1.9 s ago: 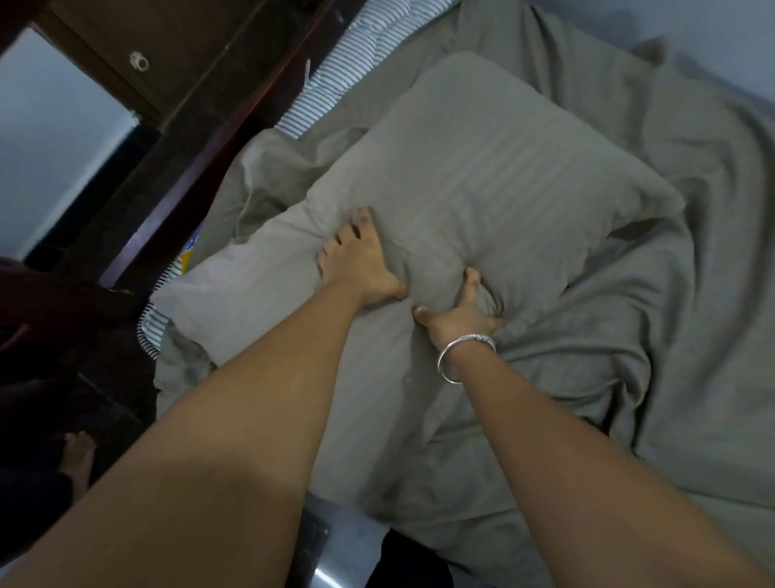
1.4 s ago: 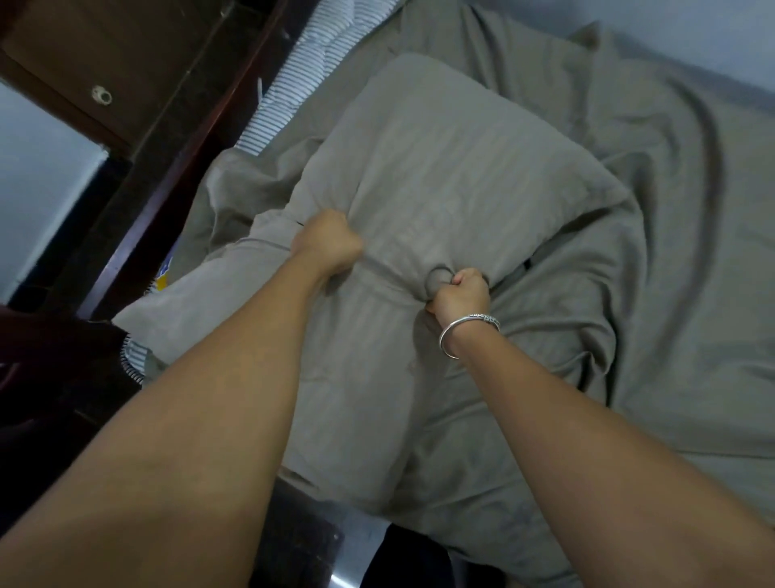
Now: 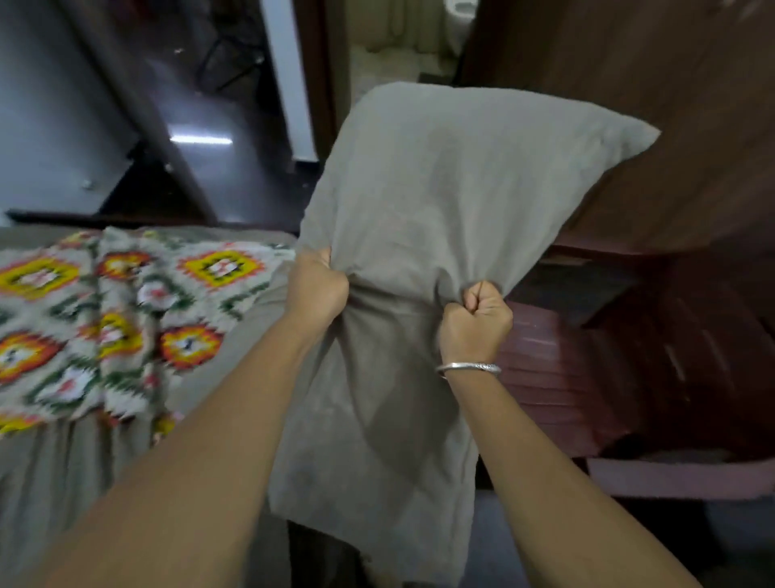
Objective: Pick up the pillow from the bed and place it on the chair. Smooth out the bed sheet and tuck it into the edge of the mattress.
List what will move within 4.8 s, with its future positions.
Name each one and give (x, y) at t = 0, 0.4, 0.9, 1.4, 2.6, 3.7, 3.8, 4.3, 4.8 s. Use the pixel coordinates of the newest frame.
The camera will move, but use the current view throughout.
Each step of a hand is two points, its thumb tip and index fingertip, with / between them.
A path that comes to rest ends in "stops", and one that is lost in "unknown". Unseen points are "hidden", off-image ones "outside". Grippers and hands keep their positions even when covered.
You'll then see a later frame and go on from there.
grey-green pillow: (400, 297) (606, 266) (630, 302) (626, 297) (445, 419) hidden hidden hidden hidden
olive-green bed sheet: (54, 479) (54, 479) (54, 479) (54, 479) (54, 479) (54, 479) (54, 479) (54, 479) outside
left hand: (331, 278)/(346, 262) (545, 246)/(572, 243) (616, 308)/(620, 300) (586, 296)/(594, 278) (90, 506)/(47, 438) unknown
right hand: (453, 313)/(469, 311) (651, 312)/(670, 312) (626, 335)/(663, 349) (593, 309)/(628, 312) (62, 513)/(86, 418) unknown

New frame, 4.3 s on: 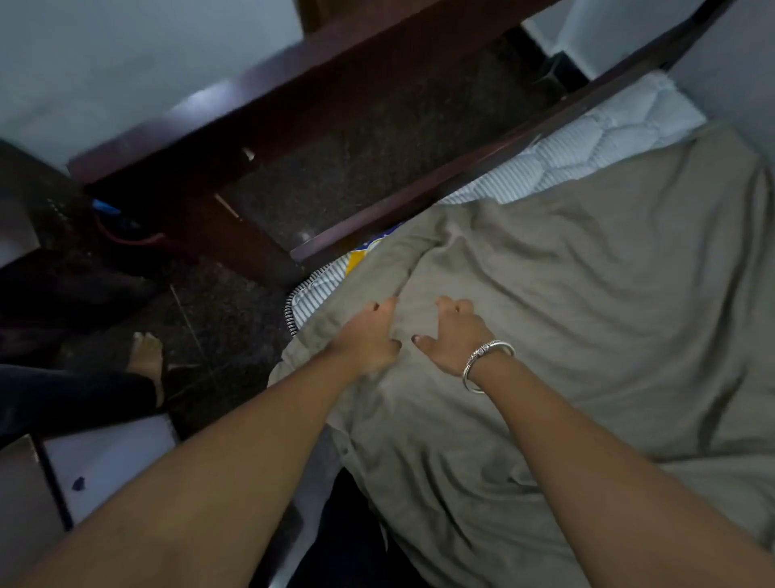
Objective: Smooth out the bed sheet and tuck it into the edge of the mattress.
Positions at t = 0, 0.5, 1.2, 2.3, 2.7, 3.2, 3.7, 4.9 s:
olive-green bed sheet: (593, 327) (486, 327) (452, 331) (454, 315) (517, 311) (591, 277) (608, 238) (601, 259)
left hand: (398, 338)/(394, 292) (344, 338)/(323, 316) (318, 330)/(296, 328) (295, 304)/(284, 288) (398, 281)/(397, 263) (482, 223)/(490, 190) (508, 209)/(503, 194) (608, 153)/(619, 119)
right hand: (412, 339)/(438, 304) (372, 328)/(386, 290) (355, 305)/(365, 269) (357, 269)/(357, 261) (421, 257)/(435, 236) (514, 214)/(538, 193) (554, 185)/(596, 194) (694, 78)/(707, 76)

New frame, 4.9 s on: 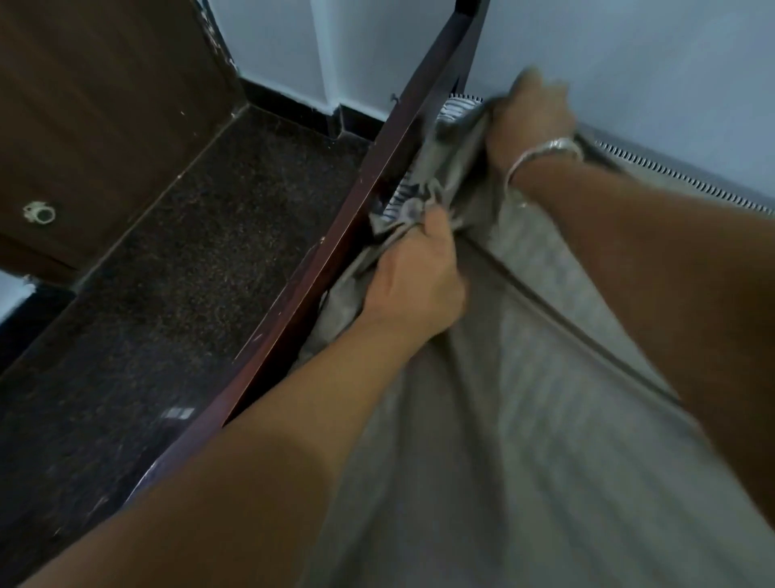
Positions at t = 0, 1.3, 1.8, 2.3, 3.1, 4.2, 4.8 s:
olive-green bed sheet: (533, 388) (544, 428) (537, 414) (531, 370) (519, 329) (524, 336) (538, 357)
left hand: (453, 266)/(438, 203) (418, 178)/(421, 152) (441, 269)/(437, 223) (462, 184)/(473, 122) (466, 164)/(476, 102) (457, 164)/(446, 119) (453, 199)/(452, 153)
right hand: (508, 98)/(520, 87) (489, 120)/(503, 117) (457, 196)/(479, 176) (523, 146)/(572, 115) (474, 126)/(497, 97) (453, 138)/(477, 85) (457, 220)/(473, 175)

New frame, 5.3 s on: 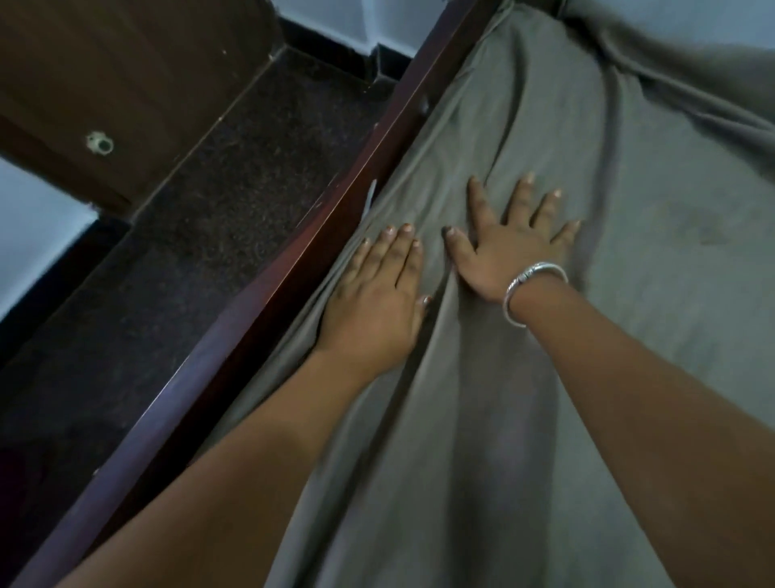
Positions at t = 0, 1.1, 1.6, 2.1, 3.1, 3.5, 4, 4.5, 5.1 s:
olive-green bed sheet: (533, 364) outside outside (422, 576) (476, 421) (512, 384) (520, 318) (550, 283) (541, 273)
left hand: (422, 294)/(406, 247) outside outside (294, 515)/(233, 436) (418, 331)/(352, 247) (426, 313)/(369, 232) (492, 236)/(418, 149) (463, 186)/(428, 142) (472, 176)/(457, 111)
right hand: (448, 227)/(477, 172) outside outside (267, 448)/(268, 373) (371, 260)/(386, 196) (380, 244)/(372, 192) (418, 149)/(417, 108) (474, 90)/(488, 44) (454, 98)/(460, 93)

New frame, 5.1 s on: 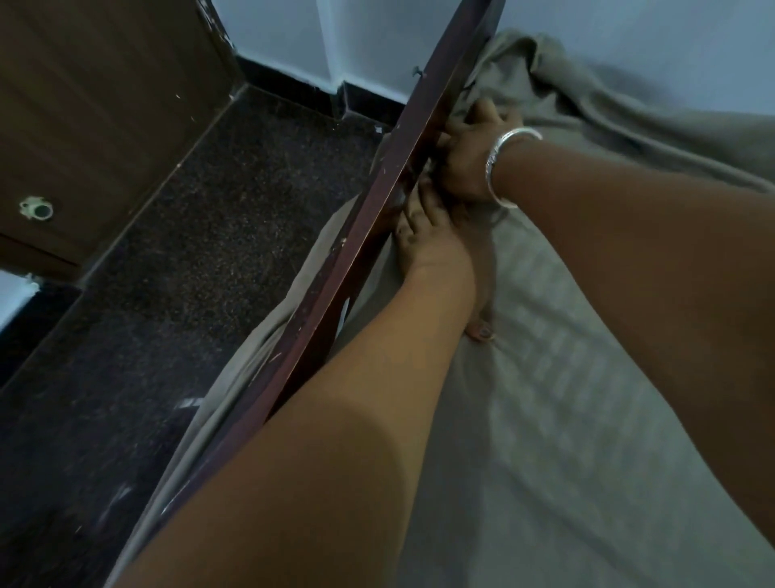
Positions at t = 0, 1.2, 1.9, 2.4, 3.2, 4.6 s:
olive-green bed sheet: (545, 364) (548, 350) (572, 375) (541, 407) outside outside
left hand: (457, 256)/(435, 184) (521, 311)/(453, 177) (517, 294)/(441, 179) (473, 329)/(428, 250) outside/(282, 495) outside
right hand: (430, 170)/(436, 159) (425, 149)/(422, 109) (472, 212)/(456, 163) (452, 228)/(440, 197) (330, 535)/(343, 449) outside

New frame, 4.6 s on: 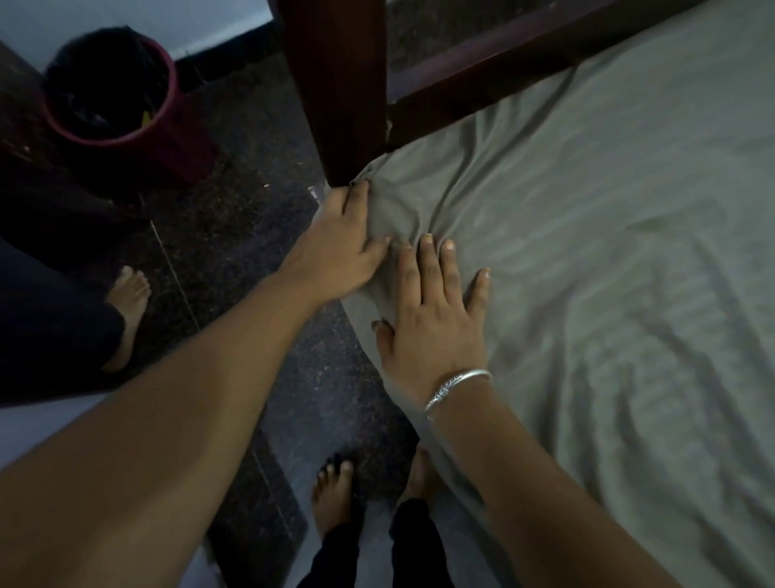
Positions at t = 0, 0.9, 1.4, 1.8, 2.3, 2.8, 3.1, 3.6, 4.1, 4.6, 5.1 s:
olive-green bed sheet: (605, 279) (532, 324) (494, 343) (476, 328) (471, 326) (481, 317) (480, 326) (490, 312) (478, 309) (478, 299) (467, 301)
left hand: (388, 233)/(363, 175) (348, 274)/(381, 291) (355, 299)/(391, 313) (360, 294)/(392, 296) (376, 270)/(403, 279) (382, 297)/(390, 292) (351, 292)/(382, 279) (353, 267)/(370, 275) (338, 257)/(363, 250) (359, 248)/(371, 258) (351, 255)/(363, 258)
right hand: (383, 326)/(413, 253) (356, 395)/(400, 336) (377, 442)/(403, 385) (374, 419)/(409, 367) (377, 371)/(411, 330) (379, 397)/(411, 365) (362, 377)/(379, 357) (367, 350)/(393, 313) (358, 354)/(389, 306) (352, 353)/(384, 304) (350, 333)/(350, 325)

